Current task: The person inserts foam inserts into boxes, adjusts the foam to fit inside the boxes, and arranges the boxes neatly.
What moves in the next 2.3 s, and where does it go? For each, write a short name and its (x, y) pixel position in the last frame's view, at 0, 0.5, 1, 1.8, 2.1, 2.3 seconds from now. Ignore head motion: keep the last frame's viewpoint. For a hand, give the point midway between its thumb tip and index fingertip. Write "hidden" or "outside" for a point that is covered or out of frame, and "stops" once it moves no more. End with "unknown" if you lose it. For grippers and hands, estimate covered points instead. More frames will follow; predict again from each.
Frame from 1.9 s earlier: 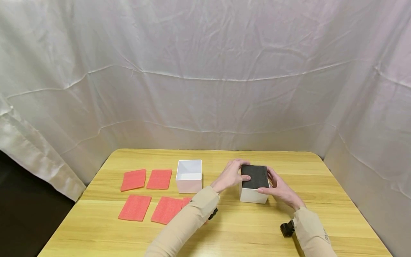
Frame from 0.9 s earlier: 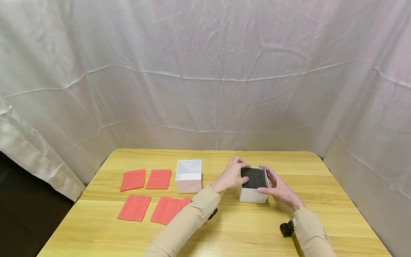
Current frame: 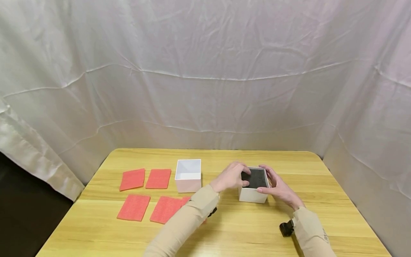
left hand: (251, 178) (251, 180) (255, 182) (259, 182) (256, 179) (252, 179)

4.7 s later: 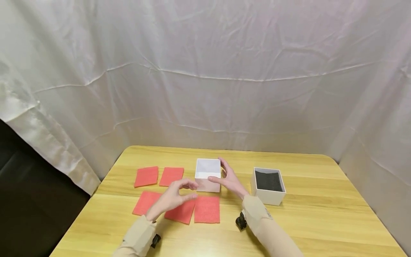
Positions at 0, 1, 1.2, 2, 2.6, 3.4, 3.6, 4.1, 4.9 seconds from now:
white open box: (208, 175) (214, 178) (214, 178) (214, 178) (215, 175) (215, 182) stops
red foam square: (207, 210) (207, 210) (208, 209) (206, 209) (204, 191) (208, 168) (209, 167) (213, 168) (215, 171)
left hand: (200, 192) (204, 210) (205, 210) (199, 200) (194, 183) (202, 166) (203, 163) (206, 162) (209, 164)

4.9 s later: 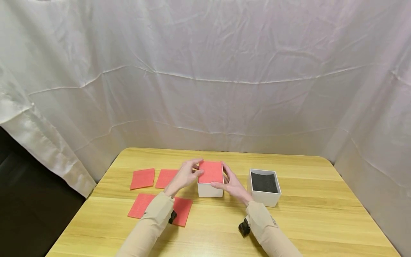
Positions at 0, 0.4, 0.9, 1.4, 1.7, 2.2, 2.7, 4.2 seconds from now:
left hand: (205, 166) (206, 167) (207, 171) (209, 174) (211, 176) (216, 176) (218, 178) (196, 180)

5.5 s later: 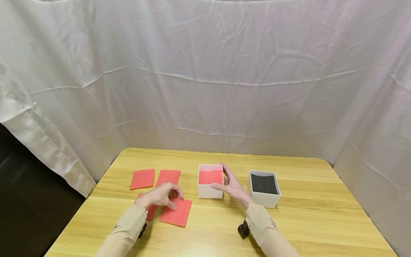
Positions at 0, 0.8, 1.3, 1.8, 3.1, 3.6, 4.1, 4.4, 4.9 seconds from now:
red foam square: (176, 212) (177, 211) (178, 208) (180, 204) (196, 176) (200, 170) (205, 168) (208, 169) (211, 171)
left hand: (181, 204) (182, 201) (181, 198) (180, 194) (189, 171) (193, 168) (199, 164) (202, 163) (205, 164)

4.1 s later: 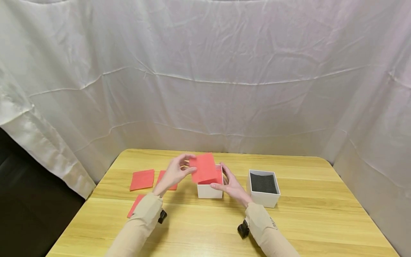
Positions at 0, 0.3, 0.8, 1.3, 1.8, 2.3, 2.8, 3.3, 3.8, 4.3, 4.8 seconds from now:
red foam square: (204, 168) (206, 169) (209, 171) (209, 173) (210, 173) (210, 174) (210, 174) (210, 175) (211, 175) stops
left hand: (198, 164) (201, 164) (204, 164) (206, 165) (207, 166) (206, 168) (208, 170) (211, 175) (215, 178) (218, 177) (220, 179)

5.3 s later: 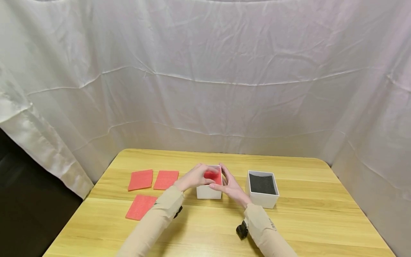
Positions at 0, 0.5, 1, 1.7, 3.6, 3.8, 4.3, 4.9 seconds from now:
red foam square: (166, 181) (166, 181) (166, 181) (171, 182) (169, 184) (169, 182) (170, 178) (176, 171)
left hand: (219, 179) (208, 171) (186, 170) (173, 179) (169, 172) (168, 171) (169, 168) (172, 163)

